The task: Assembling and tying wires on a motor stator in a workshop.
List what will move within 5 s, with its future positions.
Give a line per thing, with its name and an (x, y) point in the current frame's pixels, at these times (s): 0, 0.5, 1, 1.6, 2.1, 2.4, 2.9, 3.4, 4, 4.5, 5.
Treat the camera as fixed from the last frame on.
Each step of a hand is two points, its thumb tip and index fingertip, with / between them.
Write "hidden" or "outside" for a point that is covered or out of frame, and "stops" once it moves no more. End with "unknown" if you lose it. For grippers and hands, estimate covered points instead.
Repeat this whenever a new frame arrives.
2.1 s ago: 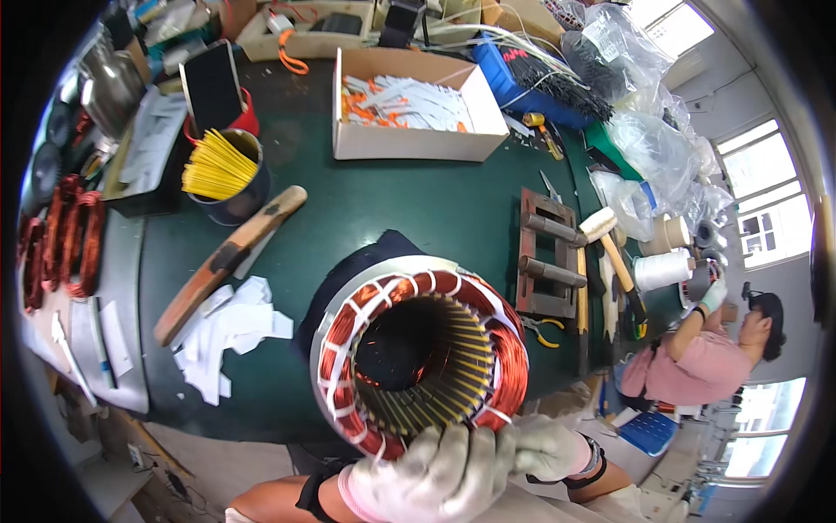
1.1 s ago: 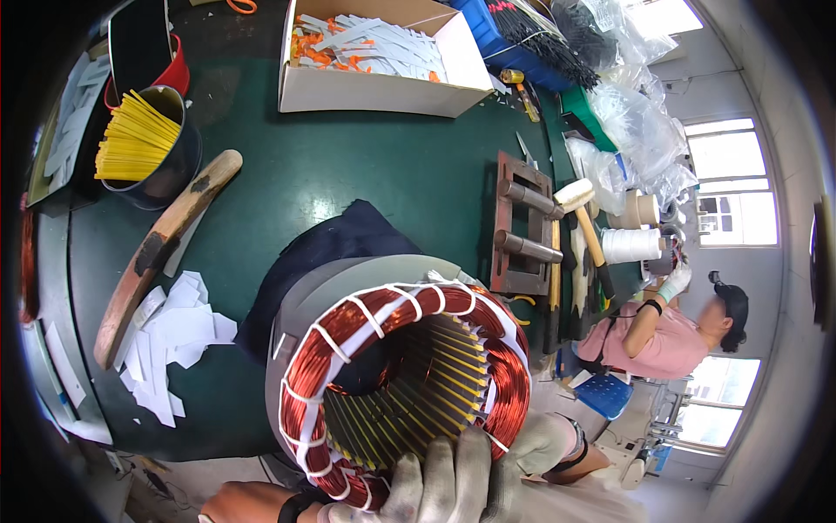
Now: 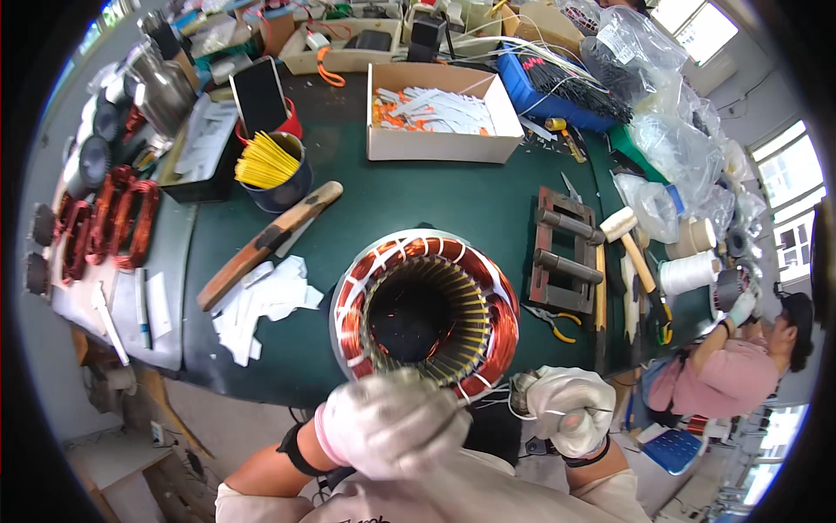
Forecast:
motor stator with copper windings: (425, 318) (444, 356) (424, 309) (434, 314) (423, 315) (437, 347) (435, 337) (423, 317) (432, 322) (435, 325) (427, 317)
white lacing cord: (512, 396) (517, 426) (493, 419) (472, 404) (442, 421) (464, 451) (467, 412) (458, 415) (473, 382) (508, 463) (475, 440)
metal lacing needle: hidden hidden hidden (496, 392) (443, 377) (460, 392) (488, 417) hidden hidden hidden hidden
left hand: (439, 426)/(456, 418) (453, 449)/(475, 438) (460, 413)/(463, 380) (406, 374)/(421, 358) (408, 376)/(430, 328) (406, 362)/(443, 312) (407, 361)/(358, 330) (403, 367)/(421, 345) (418, 369)/(432, 351) (416, 373)/(431, 355) (415, 373)/(426, 356)
right hand: (568, 424)/(541, 418) (609, 406)/(581, 422) (542, 457)/(523, 444) (507, 406)/(516, 380) (440, 393)/(459, 372) (447, 412)/(453, 333) (477, 429)/(478, 405) (551, 457)/(530, 452) (527, 406)/(523, 395) (511, 490)/(499, 484) (511, 450)/(479, 448)

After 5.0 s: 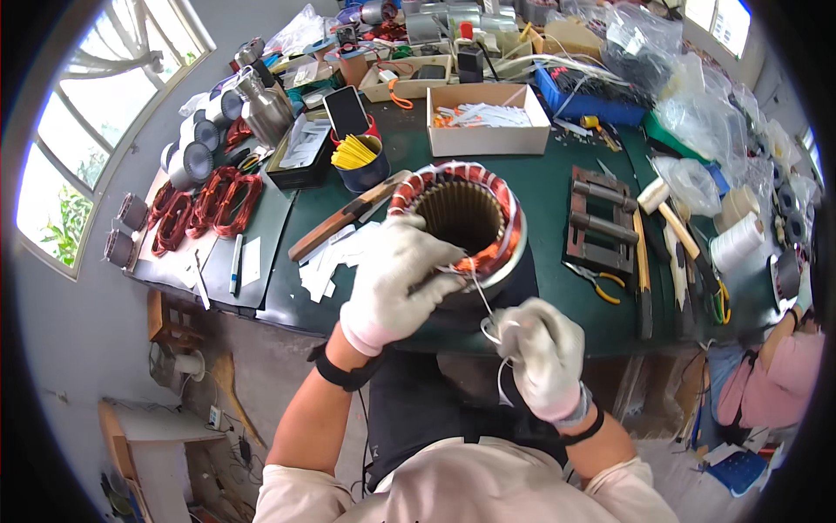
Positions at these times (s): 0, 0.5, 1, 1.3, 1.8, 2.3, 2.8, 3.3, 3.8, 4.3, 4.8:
motor stator with copper windings: (458, 226) (455, 225) (462, 223) (466, 222) (468, 233) (466, 221) (462, 223) (460, 224) (469, 253) (469, 256) (455, 221)
white lacing cord: (489, 314) (453, 339) (467, 288) (484, 320) (486, 317) (489, 311) (497, 292) (561, 390) (525, 332) (512, 321) (489, 301)
metal lacing needle: hidden hidden (462, 277) (474, 279) (463, 241) (508, 291) (521, 285) (563, 314) (601, 340) (528, 344) (510, 313)
left hand: (453, 282)/(457, 254) (435, 265)/(439, 245) (441, 271)/(455, 240) (444, 269)/(460, 240) (445, 266)/(462, 223) (444, 266)/(457, 198) (448, 269)/(447, 225) (472, 294)/(461, 286) (482, 310)/(477, 299) (474, 314)/(472, 299) (457, 297)/(481, 268)
right hand: (518, 320)/(497, 337) (489, 401)/(492, 374) (472, 312)/(476, 295) (483, 290)/(490, 276) (512, 366)/(516, 349) (517, 302)/(512, 293) (532, 334)/(533, 303) (618, 455)/(619, 453) (553, 337)/(560, 325) (533, 311)/(528, 304) (509, 280)/(494, 248)

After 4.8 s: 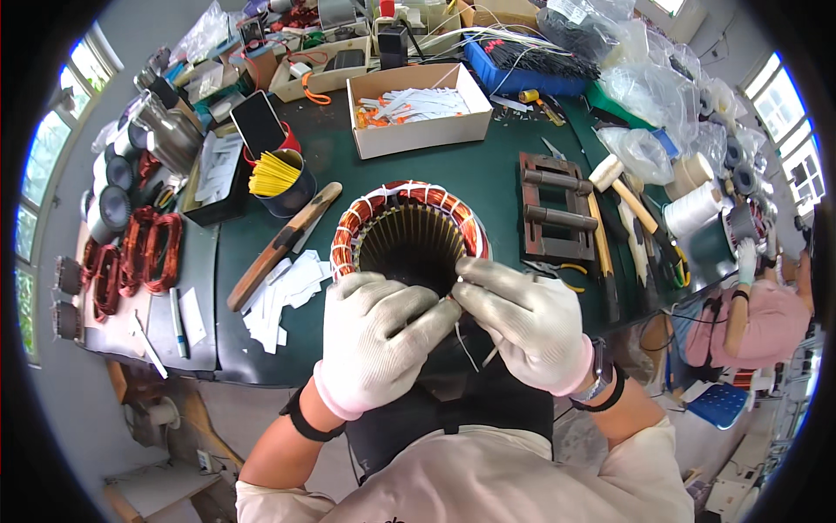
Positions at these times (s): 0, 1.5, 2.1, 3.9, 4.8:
white lacing cord: (466, 346) (483, 332) (436, 312) (478, 346) (461, 348)
metal lacing needle: (491, 356) (462, 426) (440, 313) hidden hidden
left hand: (426, 338)/(451, 312) (418, 315)/(428, 286) (406, 312)/(418, 286) (417, 318)/(446, 291) (419, 321)/(454, 297)
right hand: (482, 316)/(463, 288) (443, 406)/(446, 393) (459, 341)/(461, 323) (548, 384)/(545, 378) (464, 388)/(440, 391)

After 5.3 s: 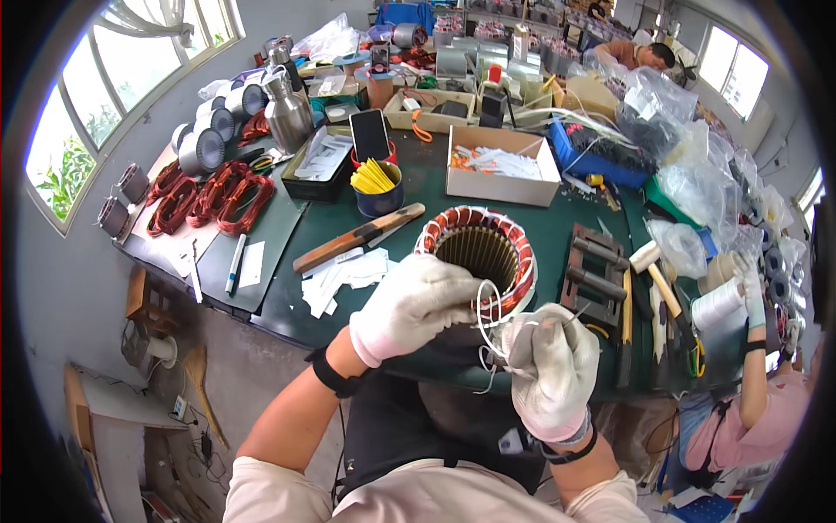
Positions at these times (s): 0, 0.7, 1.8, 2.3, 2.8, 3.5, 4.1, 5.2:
motor stator with copper windings: (475, 264) (485, 271) (485, 272) (489, 273) (491, 272) (483, 263) (487, 267) (488, 281)
white lacing cord: (487, 324) (495, 396) (497, 359) (523, 346) (516, 388) (472, 379) (502, 333) (494, 368)
metal lacing needle: (572, 319) hidden hidden (546, 330) hidden hidden hidden (537, 339)
left hand: (470, 322)/(488, 290) (453, 304)/(472, 279) (471, 312)/(509, 259) (475, 318)/(507, 297) (476, 321)/(506, 298) (477, 325)/(499, 304) (467, 313)/(482, 293) (458, 299)/(482, 276)
right hand: (540, 320)/(506, 340) (561, 370)/(564, 348) (520, 339)/(518, 316) (562, 356)/(565, 330) (548, 446)/(548, 445) (519, 355)/(503, 353) (462, 401)/(472, 391) (544, 354)/(546, 329)

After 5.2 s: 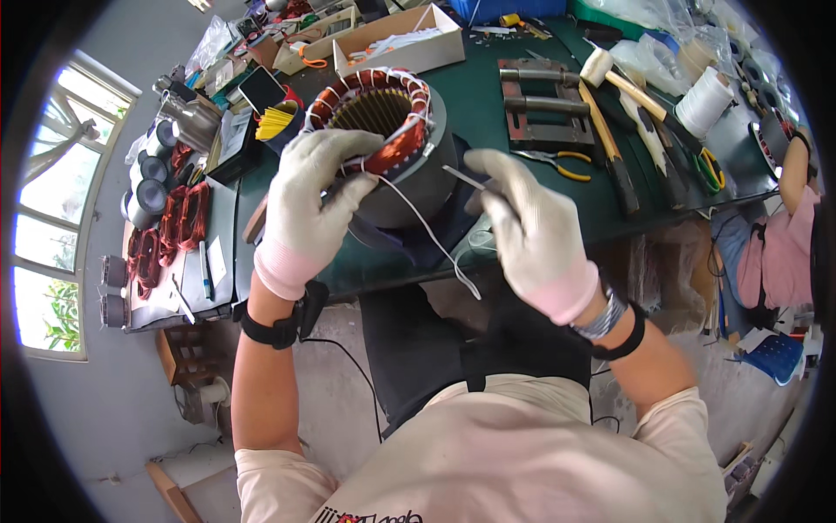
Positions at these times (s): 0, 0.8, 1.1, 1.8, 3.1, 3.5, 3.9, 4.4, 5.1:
motor stator with copper windings: (381, 144) (365, 138) (380, 133) (367, 138) (374, 131) (381, 134) (378, 135) stops
white lacing cord: (431, 235) (447, 250) (436, 214) (457, 240) (399, 190) (438, 261) (421, 229) (432, 257) (444, 180)
metal lacing needle: (468, 179) (470, 184) (471, 185) hidden (435, 274) (415, 223) (401, 187) hidden hidden
left hand: (360, 180)/(369, 141) (357, 172)/(327, 77) (382, 186)/(365, 106) (379, 192)/(374, 141) (405, 199)/(397, 159) (369, 197)/(363, 164) (378, 195)/(371, 159) (375, 185)/(347, 88) (395, 189)/(398, 151)
right hand: (489, 194)/(471, 162) (361, 172)/(352, 108) (479, 193)/(473, 187) (618, 304)/(583, 321) (404, 210)/(415, 245) (496, 247)/(484, 203) (422, 217)/(418, 193) (385, 182)/(380, 111) (521, 229)/(516, 226)

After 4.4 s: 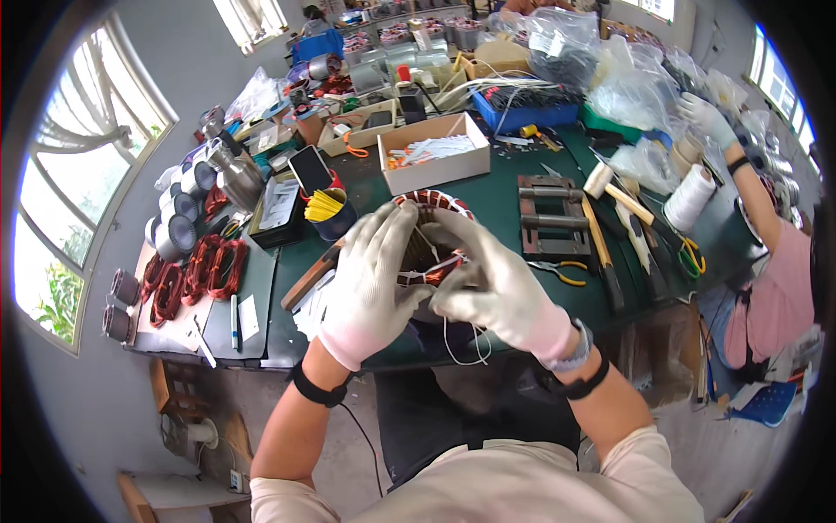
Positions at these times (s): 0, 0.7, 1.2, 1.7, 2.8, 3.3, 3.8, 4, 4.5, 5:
white lacing cord: (464, 346) (472, 288) (466, 293) (465, 292) (482, 304) (498, 300) (504, 325) (517, 318) (485, 322) (457, 336)
metal lacing needle: hidden hidden (479, 294) (469, 300) (638, 328) (667, 356) (690, 380) (698, 389) hidden hidden
left hand: (418, 287)/(412, 213) (435, 293)/(443, 266) (436, 290)/(443, 264) (436, 289)/(443, 264) (435, 292)/(443, 265) (444, 291)/(449, 262) (447, 297)/(454, 272) (436, 282)/(443, 255) (434, 288)/(441, 264) (435, 304)/(437, 274)
right hand: (439, 292)/(435, 235) (526, 327)/(523, 324) (492, 298)/(489, 294) (481, 301)/(478, 295) (596, 349)/(548, 321) (621, 396)/(583, 359) (582, 359)/(558, 365) (662, 396)/(628, 394) (541, 358)/(533, 350) (467, 299)/(451, 296)

